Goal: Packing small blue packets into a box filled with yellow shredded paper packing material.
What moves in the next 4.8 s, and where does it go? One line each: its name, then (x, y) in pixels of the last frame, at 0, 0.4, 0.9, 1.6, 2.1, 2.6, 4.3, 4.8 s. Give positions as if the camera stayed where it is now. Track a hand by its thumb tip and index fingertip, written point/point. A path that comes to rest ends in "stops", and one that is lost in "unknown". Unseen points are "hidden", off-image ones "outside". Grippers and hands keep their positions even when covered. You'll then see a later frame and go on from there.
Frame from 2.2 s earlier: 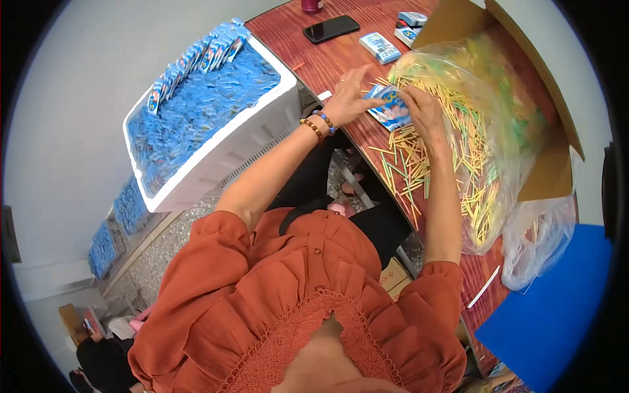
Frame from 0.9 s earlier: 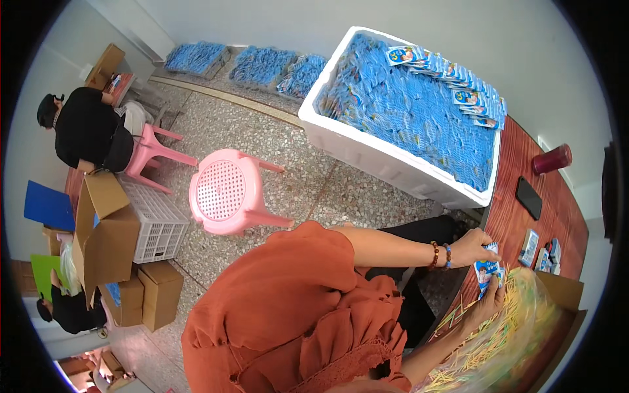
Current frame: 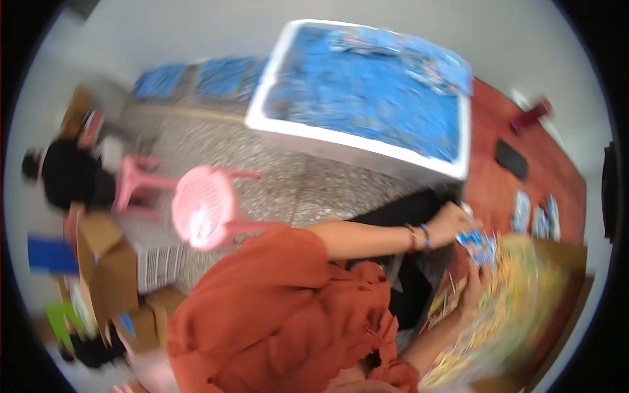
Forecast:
blue and white candy packet: (476, 245) (471, 275) (465, 271) (470, 270) (476, 273) (478, 277) (513, 206) (511, 202)
left hand: (478, 224)/(466, 233) (475, 255)/(469, 263) (472, 249)/(469, 258) (476, 249)/(474, 258) (480, 254)/(478, 263) (484, 254)/(484, 263) (501, 194)/(498, 195) (493, 213)/(499, 200)
right hand: (470, 261)/(475, 247) (468, 289)/(469, 281) (504, 302)/(501, 308) (498, 318)/(498, 315) (508, 318)/(506, 312) (508, 310)/(510, 302) (521, 222)/(517, 222) (486, 273)/(492, 273)

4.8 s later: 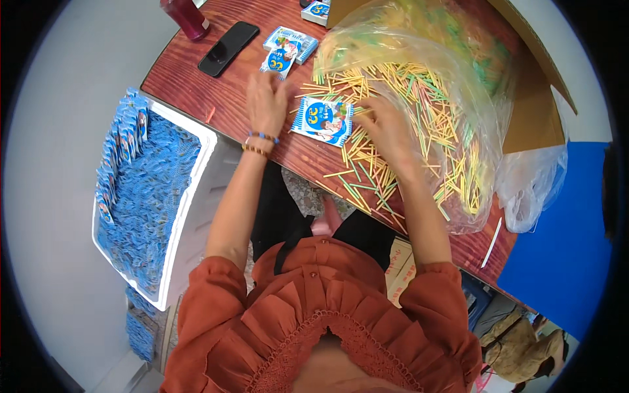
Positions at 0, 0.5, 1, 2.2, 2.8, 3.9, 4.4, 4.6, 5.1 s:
blue and white candy packet: (323, 120) (324, 111) (332, 130) (354, 145) (350, 141) (352, 136) (371, 130) stops
bunch of yellow and green candy sticks: hidden hidden hidden hidden hidden (442, 81) (441, 109) (434, 116) hidden
left hand: (288, 85)/(275, 73) (317, 104)/(309, 90) (324, 123)/(326, 114) (330, 132)/(338, 134) (323, 132)/(334, 137) (326, 131)/(336, 133) (343, 123)/(355, 125) (341, 122)/(353, 123) (339, 119)/(354, 117)
right hand: (357, 118)/(364, 105) (346, 103)/(344, 103) (347, 131)/(345, 131) (363, 161)/(362, 148) (439, 112)/(436, 110) (437, 80)/(429, 79) (438, 107)/(428, 95) (433, 112)/(423, 100) (404, 117)/(391, 94)

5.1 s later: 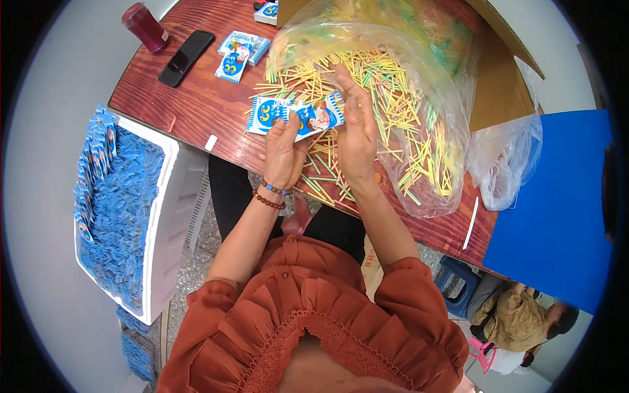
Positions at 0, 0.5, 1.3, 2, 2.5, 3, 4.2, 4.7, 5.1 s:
blue and white candy packet: (316, 116) (304, 101) (228, 71) stops
blue and white candy packet: (269, 114) (269, 114) (269, 114) (279, 108) (305, 122) (303, 131) (304, 135) (295, 132) (287, 133)
left hand: (291, 113)/(306, 109) (287, 105)/(297, 99) (224, 90)/(218, 84) (269, 105)/(257, 94) (288, 115)/(292, 109) (290, 123)/(291, 120) (277, 122)/(292, 125) (266, 122)/(279, 127) (261, 125)/(274, 126)
right hand: (351, 101)/(338, 80) (340, 92)/(340, 73) (253, 53)/(257, 44) (292, 95)/(293, 94) (316, 114)/(319, 119) (316, 128)/(318, 130) (318, 154)/(311, 141) (326, 42)/(326, 38) (306, 47)/(311, 45)

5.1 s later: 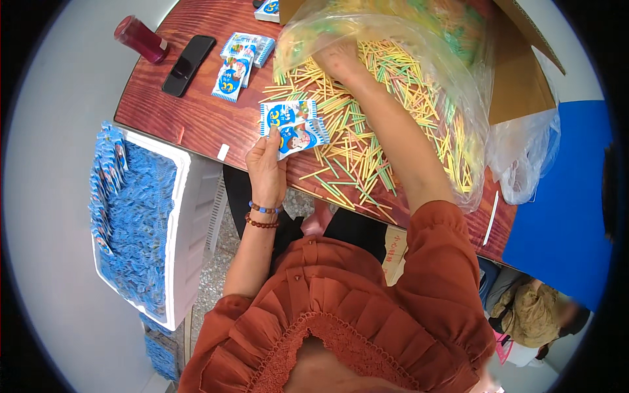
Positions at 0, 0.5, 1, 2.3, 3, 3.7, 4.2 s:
blue and white candy packet: (300, 138) (312, 119) (339, 110) (338, 109) (335, 184) (263, 160) (271, 154)
bunch of yellow and green candy sticks: hidden (380, 52) (406, 82) hidden hidden hidden hidden
single yellow candy stick: hidden hidden hidden (295, 123) (283, 140) (305, 153) (310, 153)
left hand: (272, 131)/(285, 131) (286, 115)/(299, 119) (310, 106)/(319, 115) (310, 107)/(322, 104) (310, 172)/(328, 169) (240, 159)/(254, 144) (248, 150)/(263, 136)
right hand: (311, 43)/(317, 40) (375, 52)/(368, 49) (400, 71)/(396, 65) (370, 96)/(357, 71) (281, 131)/(282, 125) (317, 145)/(315, 140) (319, 141)/(321, 137)

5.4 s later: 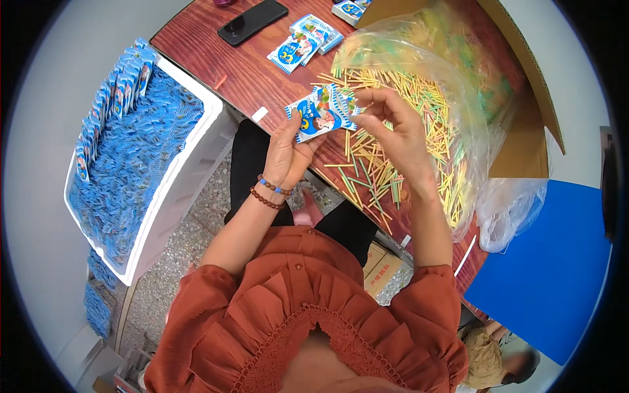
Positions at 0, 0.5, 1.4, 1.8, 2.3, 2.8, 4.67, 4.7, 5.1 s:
blue and white candy packet: (320, 115) (327, 104) (294, 53) (290, 56) stops
blue and white candy packet: (335, 106) (335, 106) (335, 106) (339, 101) (347, 106) (361, 102) (370, 140) (370, 140) (385, 135)
left hand: (294, 111)/(309, 105) (306, 109)/(317, 99) (287, 79)/(278, 56) (290, 83)/(283, 63) (324, 104)/(319, 85) (335, 87)/(323, 73) (344, 122)/(353, 124) (345, 123)/(354, 124) (360, 120)/(367, 122)
right hand: (360, 118)/(359, 101) (339, 110)/(337, 97) (311, 56)/(316, 62) (343, 106)/(351, 101) (354, 91)/(355, 90) (369, 91)/(370, 86) (438, 99)/(438, 92) (438, 99)/(438, 93) (446, 108)/(439, 103)

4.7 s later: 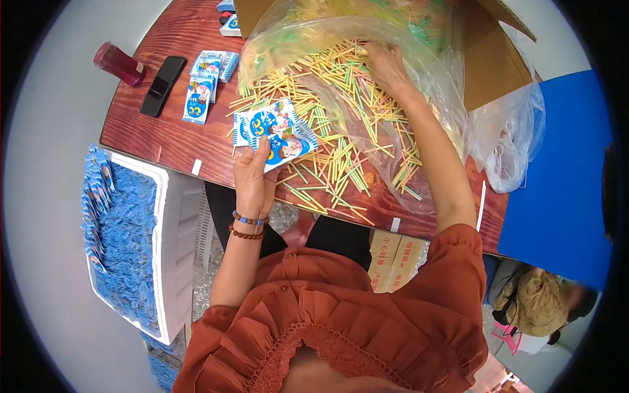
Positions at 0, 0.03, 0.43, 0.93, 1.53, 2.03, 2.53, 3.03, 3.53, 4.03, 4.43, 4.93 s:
blue and white candy packet: (288, 146) (289, 146) (305, 131) (311, 128) (307, 129) (286, 123) (216, 123) (194, 111) stops
bunch of yellow and green candy sticks: hidden hidden (379, 70) (387, 83) (341, 107) hidden hidden hidden hidden hidden hidden hidden
left hand: (263, 140)/(274, 135) (264, 140)/(275, 135) (278, 129)/(289, 126) (286, 126)/(296, 123) (280, 125)/(295, 119) (266, 124)/(281, 106) (204, 129)/(207, 121) (198, 132)/(193, 126) (269, 123)/(255, 111) (259, 116)/(251, 108) (252, 111)/(250, 103) (266, 131)/(267, 124)
right hand: (369, 57)/(367, 49) (369, 56)/(367, 50) (378, 61)/(370, 60) (385, 73)/(374, 70) (338, 103)/(315, 100) (293, 101)/(275, 75) (228, 109)/(231, 109) (231, 74)/(243, 68) (335, 98)/(334, 90) (286, 100)/(285, 98) (288, 98)/(282, 91) (290, 128)/(288, 125)

